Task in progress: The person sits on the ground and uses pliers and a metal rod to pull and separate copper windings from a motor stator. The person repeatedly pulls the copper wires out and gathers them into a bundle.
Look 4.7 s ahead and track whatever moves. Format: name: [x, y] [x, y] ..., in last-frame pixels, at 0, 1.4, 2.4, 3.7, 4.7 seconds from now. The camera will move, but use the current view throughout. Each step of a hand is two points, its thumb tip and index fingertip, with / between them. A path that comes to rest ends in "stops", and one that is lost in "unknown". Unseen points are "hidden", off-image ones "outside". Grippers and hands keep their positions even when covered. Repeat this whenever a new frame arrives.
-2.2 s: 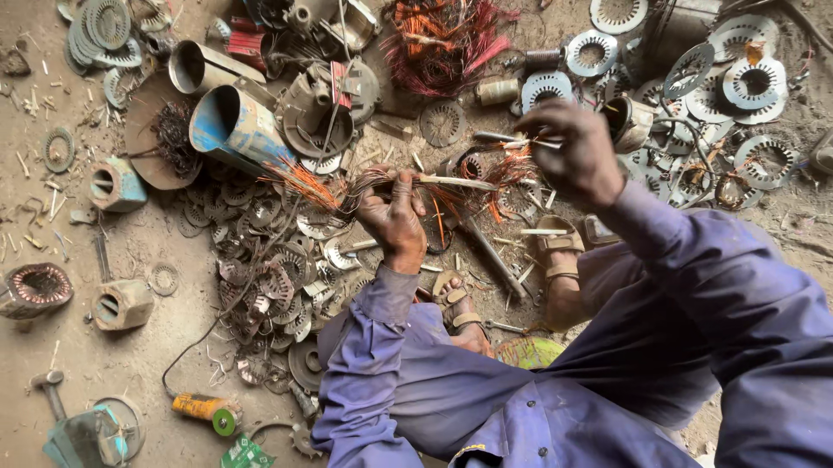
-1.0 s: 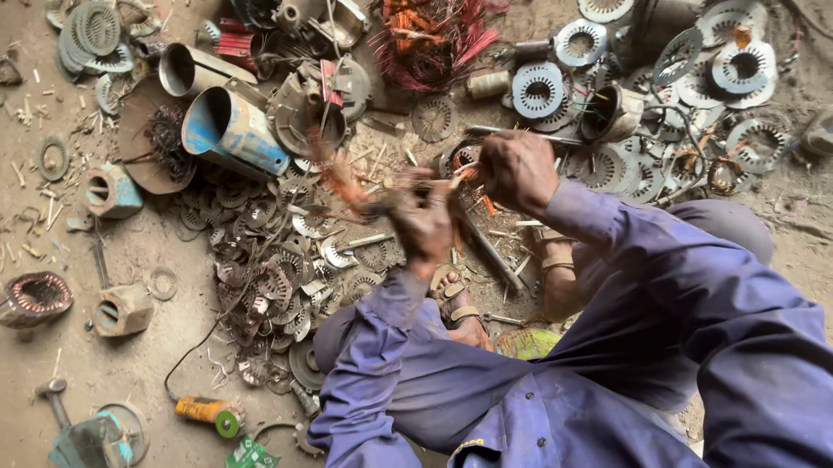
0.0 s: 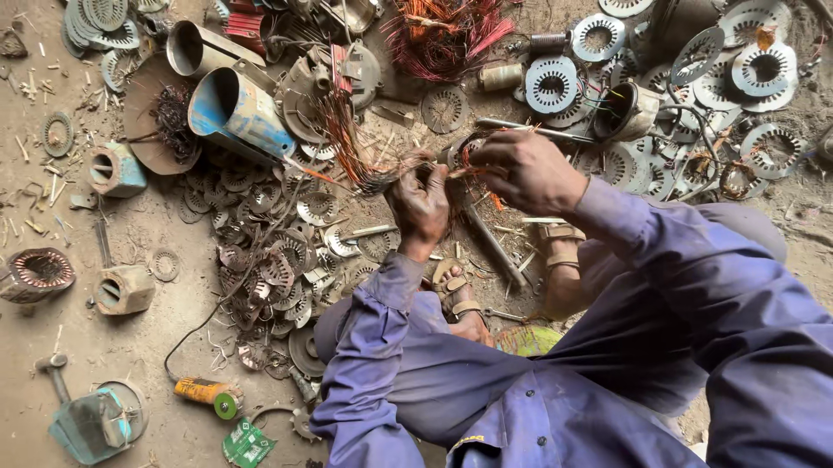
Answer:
left hand: [440, 164]/[434, 157] [423, 154]/[417, 151] [428, 161]/[418, 156] [429, 161]/[430, 168] [427, 167]/[415, 170]
right hand: [478, 176]/[471, 161] [477, 167]/[485, 164] [473, 174]/[474, 172] [497, 152]/[492, 150] [499, 172]/[507, 173]

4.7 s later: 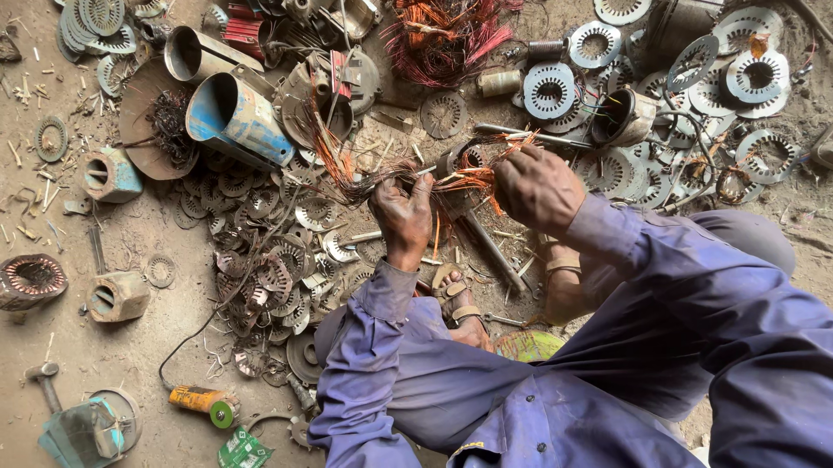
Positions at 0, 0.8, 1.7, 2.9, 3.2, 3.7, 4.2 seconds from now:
bundle of copper wires: [401, 174] [401, 171] [411, 181] [403, 171] [408, 171] [444, 173] [458, 172]
left hand: [427, 172]/[415, 175] [426, 169]/[424, 162] [451, 180]/[445, 176] [432, 172]/[426, 166] [444, 175]/[445, 171] [463, 197]/[459, 187] [473, 202]/[473, 191]
right hand: [499, 176]/[507, 178] [485, 189]/[489, 184] [490, 191]/[489, 189] [519, 145]/[504, 136] [479, 193]/[480, 193] [493, 164]/[494, 163] [500, 140]/[506, 142]

